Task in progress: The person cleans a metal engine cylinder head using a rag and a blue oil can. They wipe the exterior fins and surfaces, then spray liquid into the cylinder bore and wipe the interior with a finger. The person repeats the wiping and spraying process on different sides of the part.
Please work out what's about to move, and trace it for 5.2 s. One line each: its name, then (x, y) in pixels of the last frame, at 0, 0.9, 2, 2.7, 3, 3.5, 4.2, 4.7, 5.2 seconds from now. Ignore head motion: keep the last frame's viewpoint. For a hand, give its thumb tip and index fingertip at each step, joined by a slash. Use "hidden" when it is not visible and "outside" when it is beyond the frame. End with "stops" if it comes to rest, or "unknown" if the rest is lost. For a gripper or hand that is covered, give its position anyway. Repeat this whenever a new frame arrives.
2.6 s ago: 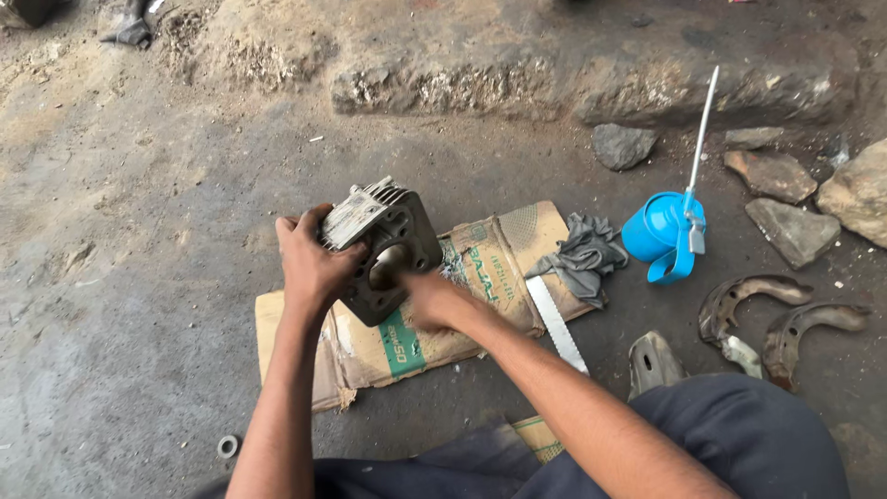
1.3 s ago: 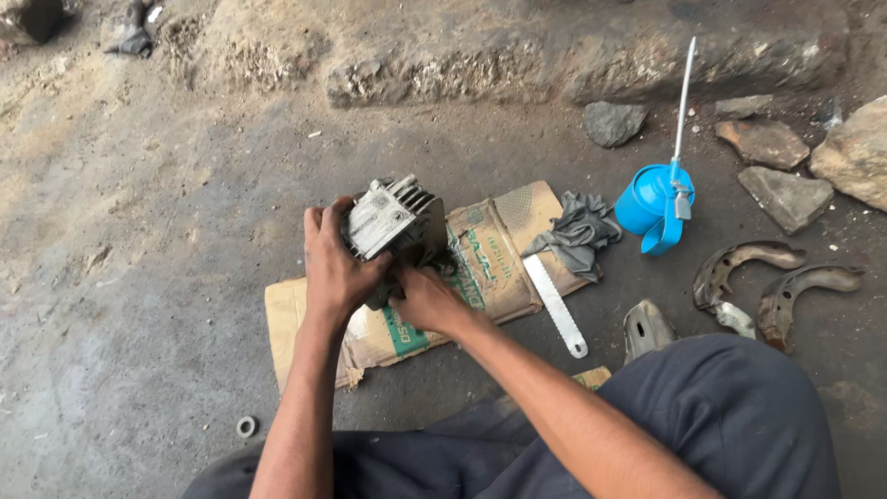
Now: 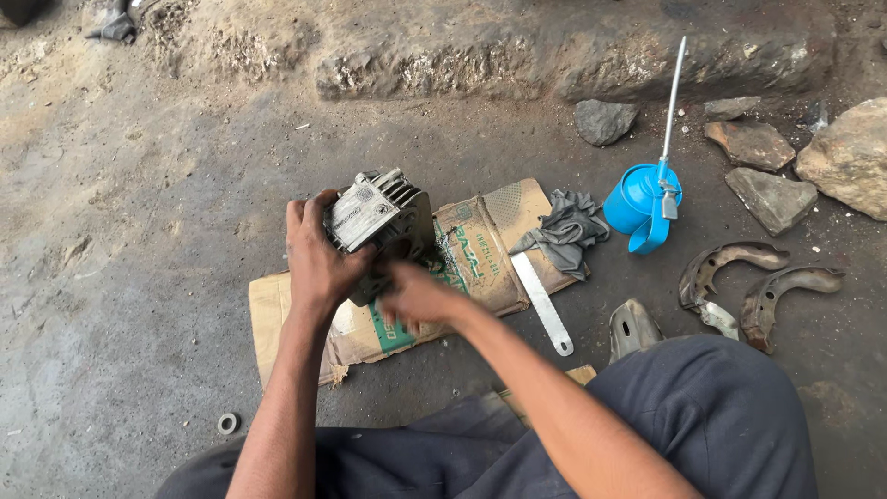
finned metal engine cylinder head: (380, 230) (406, 234) (409, 265) (364, 250) (354, 249) stops
left hand: (363, 245)/(330, 194) (376, 263)/(391, 198) (427, 301)/(375, 211) (384, 255)/(319, 198) (371, 248)/(300, 198) stops
right hand: (383, 310)/(379, 266) (460, 199)/(486, 174) (435, 329)/(445, 308) (452, 310)/(412, 276) (376, 369)/(367, 299) (415, 336)/(414, 276) (396, 351)/(382, 286) (445, 314)/(412, 268) (420, 322)/(408, 294)

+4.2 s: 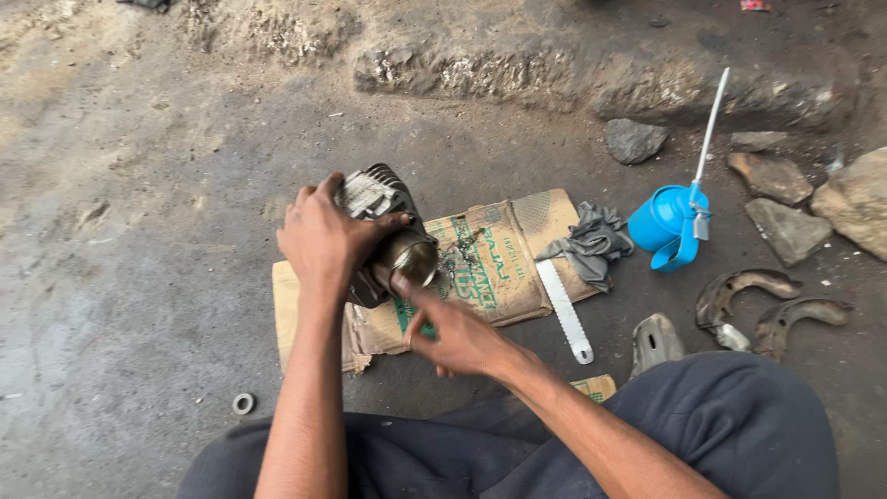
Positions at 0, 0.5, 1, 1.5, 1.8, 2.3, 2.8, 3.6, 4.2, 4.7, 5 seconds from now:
right hand: (419, 337)/(408, 273) (467, 305)/(438, 258) (440, 312)/(430, 284) (421, 308)/(417, 279) (418, 310)/(413, 263) (461, 282)/(443, 277) (426, 321)/(409, 293) (475, 321)/(440, 273) (471, 314)/(425, 268) (409, 309)/(419, 255) (398, 329)/(409, 264)

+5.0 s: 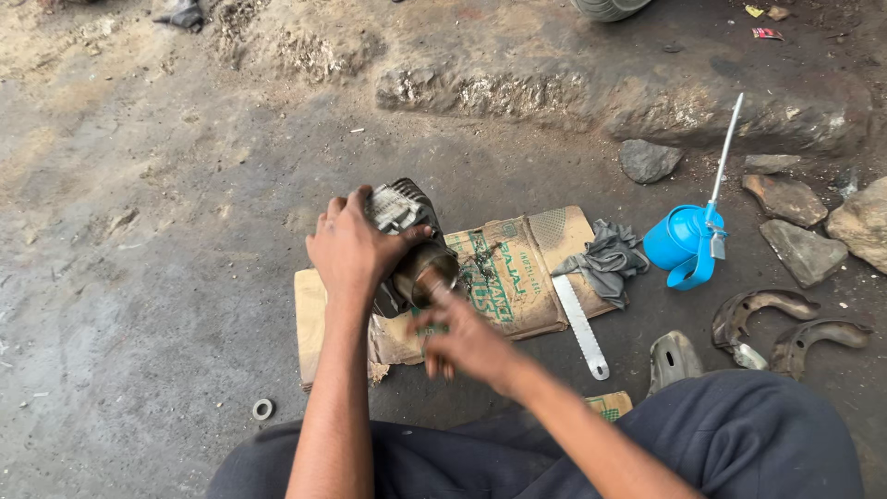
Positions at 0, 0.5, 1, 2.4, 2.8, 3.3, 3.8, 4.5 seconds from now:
right hand: (416, 345)/(427, 279) (458, 316)/(445, 262) (466, 312)/(449, 271) (446, 325)/(436, 272) (417, 354)/(425, 298) (430, 345)/(434, 287) (424, 332)/(429, 277) (446, 338)/(444, 287)

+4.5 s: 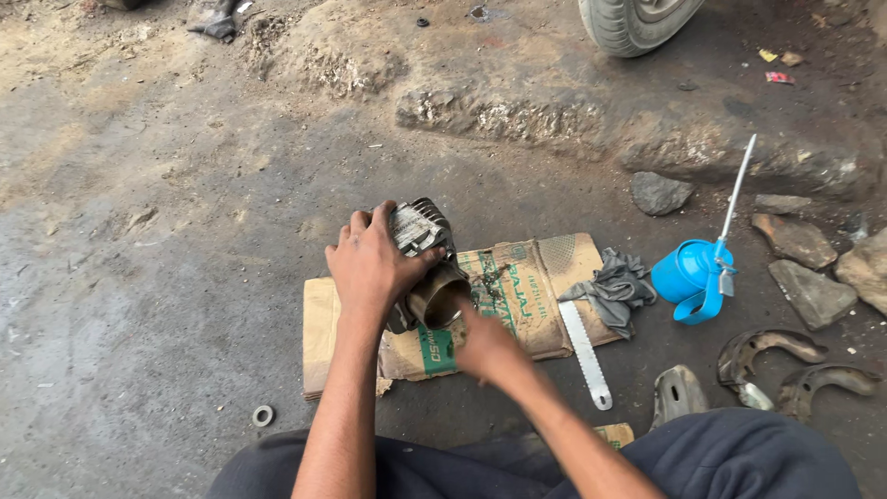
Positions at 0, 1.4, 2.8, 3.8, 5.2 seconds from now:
finned metal engine cylinder head: (425, 261) (429, 268) (436, 273) (428, 271) (434, 279)
left hand: (440, 257)/(388, 205) (444, 261)/(392, 215) (454, 266)/(400, 221) (442, 263)/(371, 221) (412, 270)/(388, 235)
right hand: (455, 355)/(456, 303) (487, 336)/(468, 318) (473, 357)/(459, 321) (464, 346)/(463, 326) (493, 284)/(527, 268)

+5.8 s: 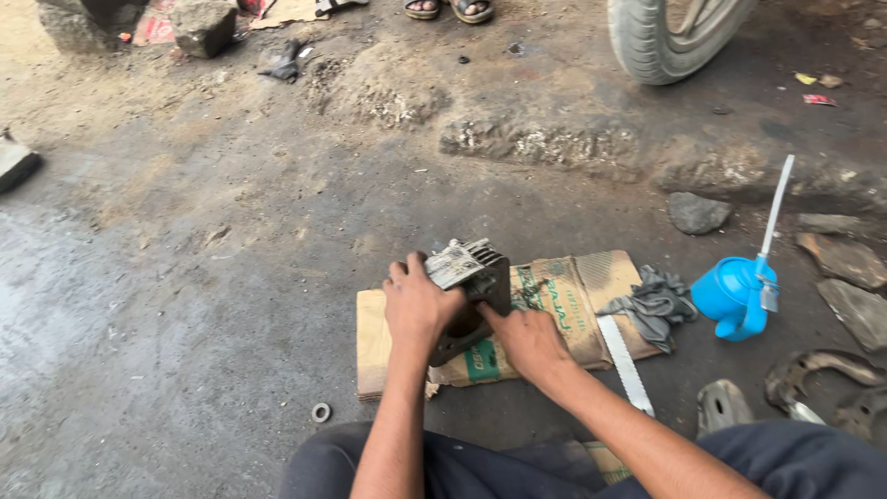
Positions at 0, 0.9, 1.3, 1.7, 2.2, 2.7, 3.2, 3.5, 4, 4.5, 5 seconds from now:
right hand: (509, 325)/(482, 298) (482, 350)/(476, 305) (508, 386)/(482, 330) (492, 374)/(484, 316) (470, 392)/(475, 327) (473, 353)/(493, 301) (451, 394)/(459, 330) (455, 390)/(463, 333) (468, 327)/(467, 314) (484, 375)/(471, 320) (459, 362)/(461, 316)

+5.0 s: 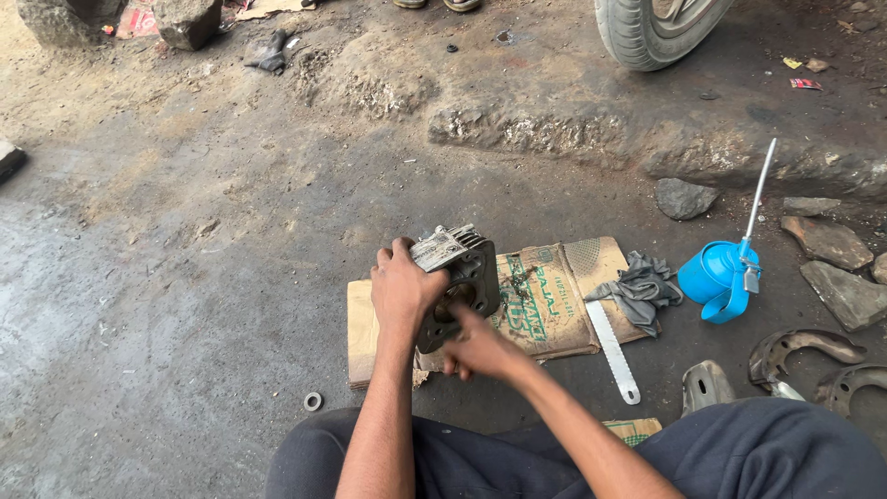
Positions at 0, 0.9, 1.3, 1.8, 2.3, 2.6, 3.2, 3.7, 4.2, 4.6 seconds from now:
finned metal engine cylinder head: (456, 286) (456, 285) (490, 288) (498, 298) (499, 282) (503, 281) (487, 284) (493, 286) (491, 283) (486, 285)
blue oil can with long spout: (717, 276) (717, 276) (717, 276) (717, 276) (717, 276) (717, 276) (717, 276) (717, 276) (721, 276) (725, 300)
left hand: (432, 275)/(403, 242) (425, 271)/(409, 243) (438, 266)/(425, 252) (449, 282)/(438, 297) (459, 282)/(440, 308) (465, 298)/(437, 301) (447, 298)/(426, 299) (453, 298)/(429, 298) (451, 296)/(427, 296) (446, 289)/(420, 275)
right hand: (447, 348)/(450, 304) (468, 342)/(455, 302) (570, 273)/(546, 241) (568, 302)/(549, 251) (532, 346)/(526, 268) (520, 338)/(527, 280) (519, 341)/(513, 302) (592, 328)/(594, 285) (764, 261)/(754, 279) (792, 251)/(790, 250)

